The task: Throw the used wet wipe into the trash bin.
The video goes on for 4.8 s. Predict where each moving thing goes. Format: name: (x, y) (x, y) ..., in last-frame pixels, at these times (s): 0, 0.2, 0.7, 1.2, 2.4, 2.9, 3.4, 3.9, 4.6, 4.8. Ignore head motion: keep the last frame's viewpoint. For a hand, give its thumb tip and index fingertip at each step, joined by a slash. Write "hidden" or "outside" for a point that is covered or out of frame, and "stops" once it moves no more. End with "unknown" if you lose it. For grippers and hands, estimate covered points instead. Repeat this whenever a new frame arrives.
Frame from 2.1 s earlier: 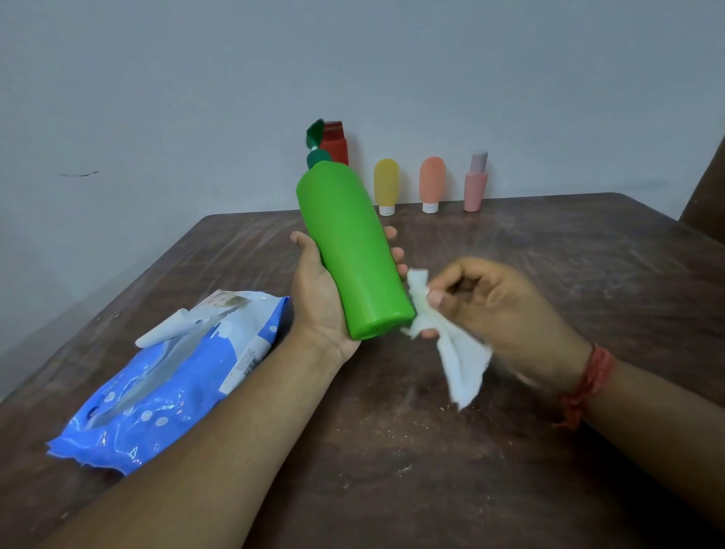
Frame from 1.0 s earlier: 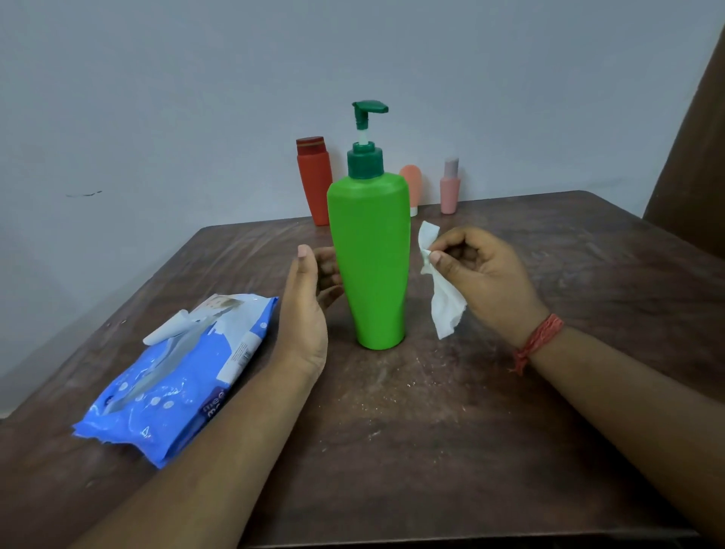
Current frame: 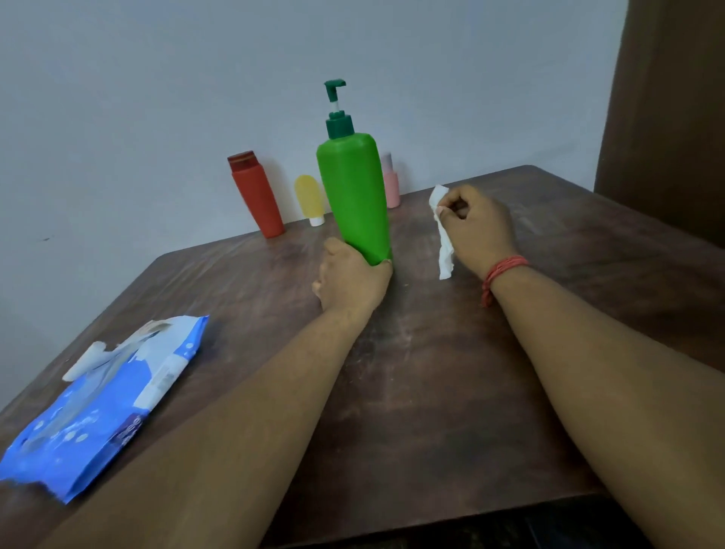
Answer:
green pump bottle: (356, 197) (389, 175) (426, 147) (432, 139) stops
white wet wipe: (443, 233) (469, 216) (481, 197) (480, 194) (340, 281) (320, 281) (338, 213) (331, 190) (122, 197) (8, 231)
left hand: (389, 258)/(343, 251) (413, 233)/(374, 223) (445, 198)/(410, 183) (451, 185)/(416, 171) (291, 287)/(306, 303) (252, 274)/(262, 264) (311, 201)/(304, 178) (296, 161)/(293, 152) (22, 149)/(34, 156) outside
right hand: (445, 210)/(440, 213) (478, 195)/(474, 196) (492, 175)/(487, 176) (491, 170)/(487, 171) (342, 261)/(336, 259) (315, 272)/(324, 261) (343, 204)/(337, 180) (334, 163)/(327, 150) (94, 120)/(110, 138) outside

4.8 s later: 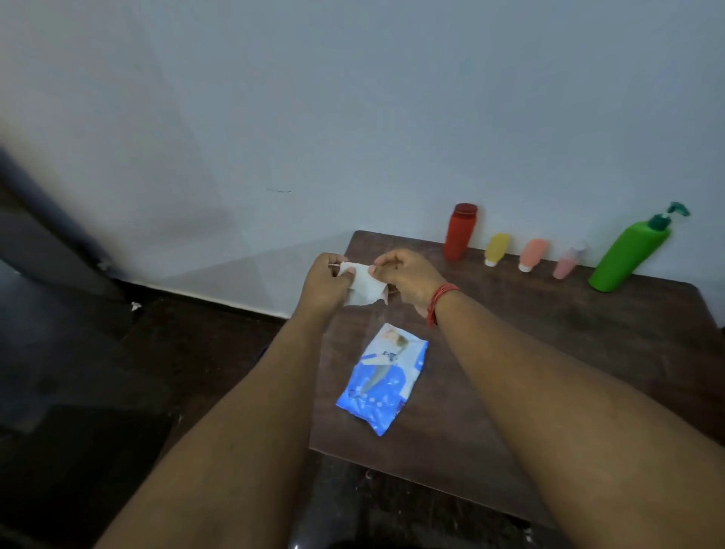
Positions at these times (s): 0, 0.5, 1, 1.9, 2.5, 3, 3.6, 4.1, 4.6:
white wet wipe: (362, 285) (232, 286) (230, 297) (285, 358) (287, 365) (287, 365) hidden hidden hidden
left hand: (347, 270)/(345, 264) (202, 277)/(202, 269) (207, 291)/(213, 278) (274, 349)/(276, 347) (251, 317)/(252, 307) (230, 262)/(234, 250) (320, 289)/(317, 270) (430, 312)/(416, 289) (492, 342)/(470, 319)
right hand: (368, 271)/(374, 267) (237, 276)/(236, 272) (232, 303)/(227, 288) (289, 356)/(290, 350) (260, 337)/(273, 336) (251, 277)/(271, 266) (339, 296)/(365, 278) (464, 315)/(484, 297) (542, 358)/(556, 339)

